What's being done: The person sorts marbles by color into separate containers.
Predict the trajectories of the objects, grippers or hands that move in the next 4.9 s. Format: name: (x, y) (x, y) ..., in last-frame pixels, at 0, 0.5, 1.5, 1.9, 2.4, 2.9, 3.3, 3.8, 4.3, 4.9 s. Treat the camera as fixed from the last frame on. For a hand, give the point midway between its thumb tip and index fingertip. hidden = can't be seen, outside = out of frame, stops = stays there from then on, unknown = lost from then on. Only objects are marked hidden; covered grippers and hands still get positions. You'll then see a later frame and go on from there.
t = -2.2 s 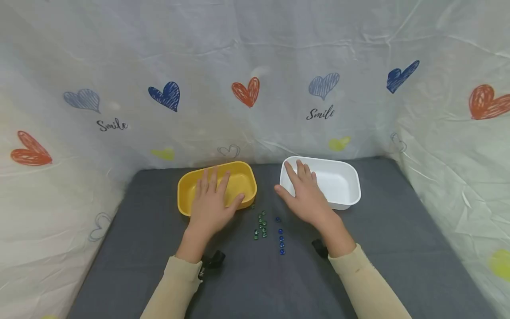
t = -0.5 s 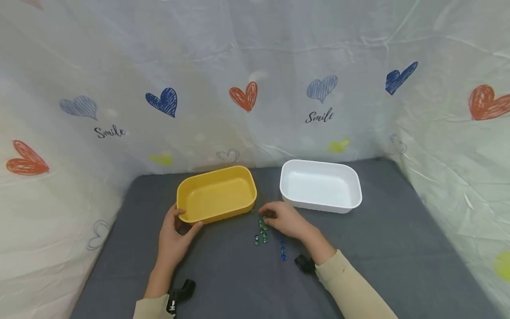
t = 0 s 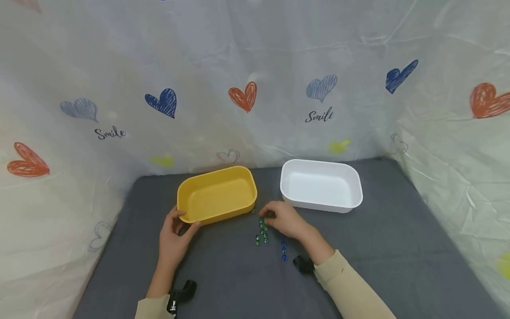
green glass marble: (264, 218) (264, 217) (243, 192) (240, 192) hidden hidden hidden hidden hidden hidden
right hand: (260, 220) (261, 219) (240, 193) (237, 193) (237, 193) (239, 194) (245, 197) (253, 207) (255, 216) (256, 220)

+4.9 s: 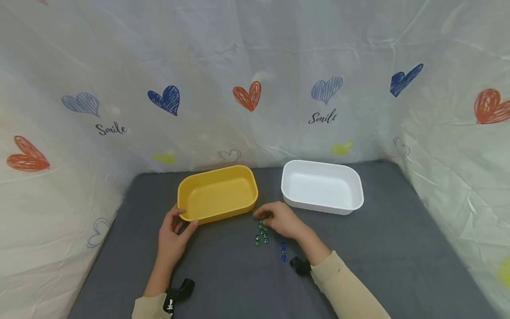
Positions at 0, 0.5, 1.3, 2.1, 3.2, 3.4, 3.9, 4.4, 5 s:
green glass marble: (261, 222) (260, 221) (261, 210) (248, 192) (247, 181) stops
right hand: (257, 220) (256, 220) (258, 210) (242, 193) (240, 193) (241, 193) (241, 193) (248, 196) (255, 207)

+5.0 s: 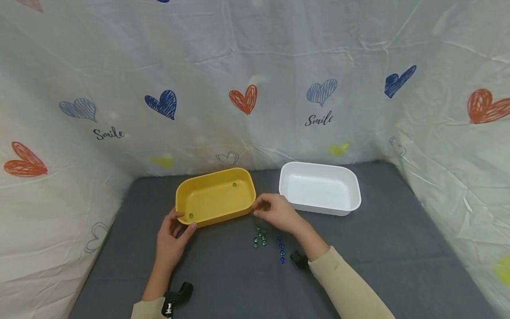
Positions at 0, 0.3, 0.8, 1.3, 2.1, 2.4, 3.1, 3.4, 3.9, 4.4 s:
green glass marble: (258, 229) (258, 229) (258, 229) (257, 228) (257, 228) (257, 224) (254, 208) (250, 202) (245, 198) (244, 196)
right hand: (252, 212) (254, 218) (254, 226) (253, 227) (253, 226) (253, 223) (251, 206) (246, 200) (242, 197) (240, 195)

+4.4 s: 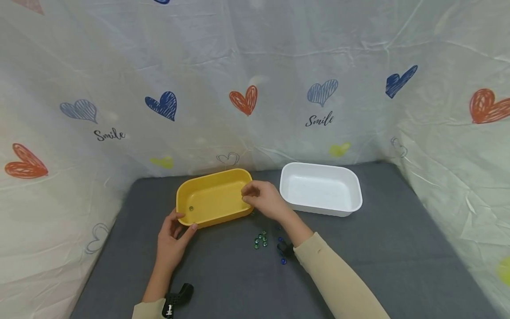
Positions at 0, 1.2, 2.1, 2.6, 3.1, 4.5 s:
green glass marble: (243, 198) (192, 199) stops
right hand: (240, 196) (244, 199) (254, 210) (250, 217) (247, 219) (255, 215)

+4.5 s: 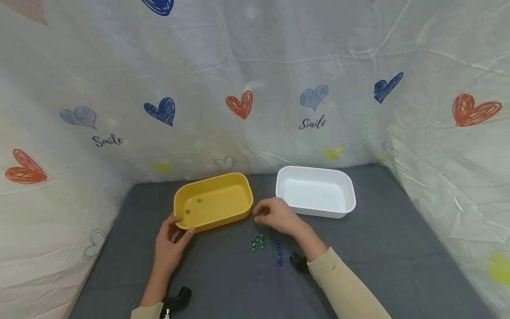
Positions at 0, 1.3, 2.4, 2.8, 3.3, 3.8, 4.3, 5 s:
green glass marble: (256, 217) (241, 200) (191, 205) stops
right hand: (253, 218) (239, 201) (238, 202) (240, 204) (247, 211) (253, 220) (255, 228) (256, 233)

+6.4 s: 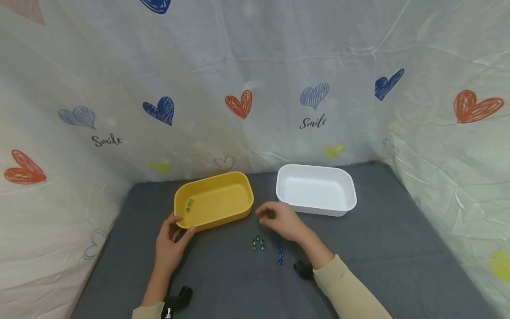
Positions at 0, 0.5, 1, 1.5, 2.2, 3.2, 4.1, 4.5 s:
green glass marble: (259, 219) (253, 208) (248, 203) (242, 200) (240, 199) (240, 200) (190, 223) (190, 223)
right hand: (256, 218) (250, 208) (246, 203) (241, 200) (238, 198) (238, 199) (244, 206) (244, 217)

